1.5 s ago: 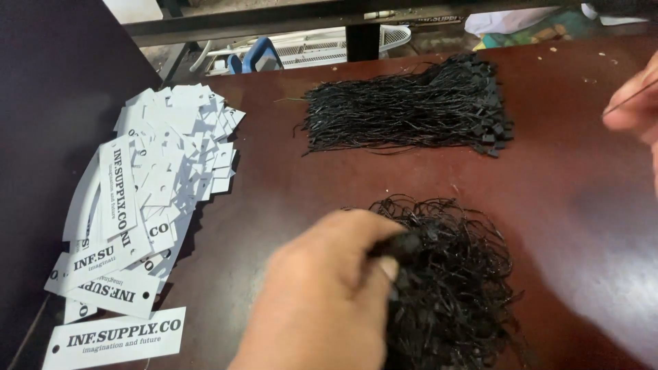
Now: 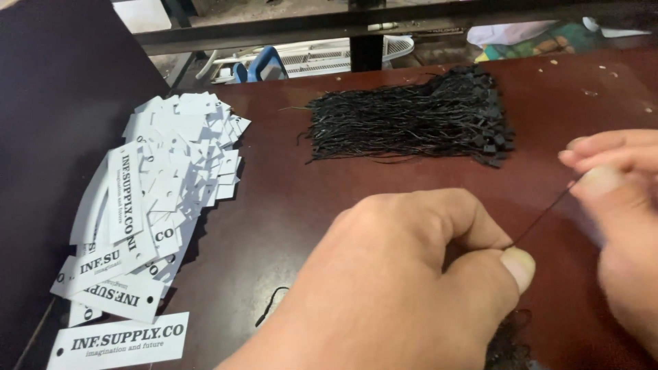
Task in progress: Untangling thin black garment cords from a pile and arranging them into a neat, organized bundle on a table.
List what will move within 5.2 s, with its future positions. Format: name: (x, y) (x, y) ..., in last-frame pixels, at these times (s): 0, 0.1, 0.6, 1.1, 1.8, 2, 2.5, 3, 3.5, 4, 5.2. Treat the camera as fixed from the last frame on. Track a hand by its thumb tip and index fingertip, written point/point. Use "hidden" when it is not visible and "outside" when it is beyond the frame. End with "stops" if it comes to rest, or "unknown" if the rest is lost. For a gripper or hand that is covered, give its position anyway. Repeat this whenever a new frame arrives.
thin black garment cord: (543, 214) (571, 185) hidden hidden (522, 233) (548, 200) (429, 175) (422, 187) (421, 191) (423, 172) (405, 102)
left hand: (512, 269)/(513, 240) (461, 272)/(474, 246) (400, 293)/(387, 278) (407, 254)/(364, 291) (542, 274)/(500, 194) (511, 232)/(508, 252) (320, 173)/(324, 194) (312, 184)/(323, 192) (312, 175)/(321, 179) (309, 179)/(319, 181) (306, 115)/(316, 111)
right hand: (580, 187)/(573, 178) (594, 175)/(583, 167) (610, 164)/(589, 161) (552, 189)/(553, 195) (537, 225)/(530, 211) (570, 191)/(561, 179) (550, 179)/(545, 179) (540, 191)/(529, 194) (548, 186)/(538, 185) (546, 158)/(534, 161) (503, 92)/(499, 96)

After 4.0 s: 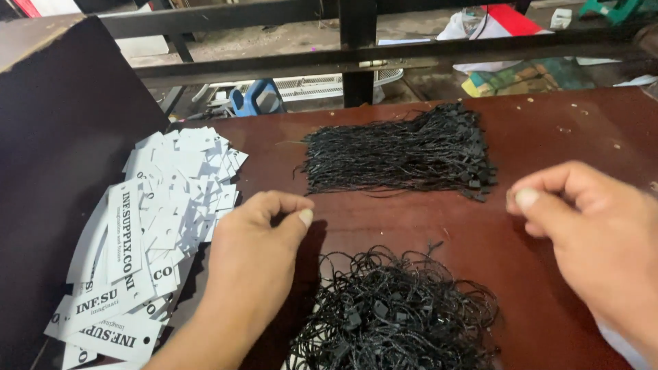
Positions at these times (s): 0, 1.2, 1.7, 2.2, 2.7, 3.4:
thin black garment cord: (411, 209) (393, 139) (395, 77) (384, 116) (393, 126) hidden
left hand: (303, 217)/(312, 218) (299, 152)/(309, 147) (365, 84)/(365, 67) (303, 131)/(305, 125) (308, 136)/(321, 134) (303, 182)/(308, 173)
right hand: (524, 196)/(513, 198) (482, 131)/(479, 135) (384, 112)/(375, 121) (465, 102)/(453, 100) (466, 112)/(466, 106) (467, 236)/(451, 218)

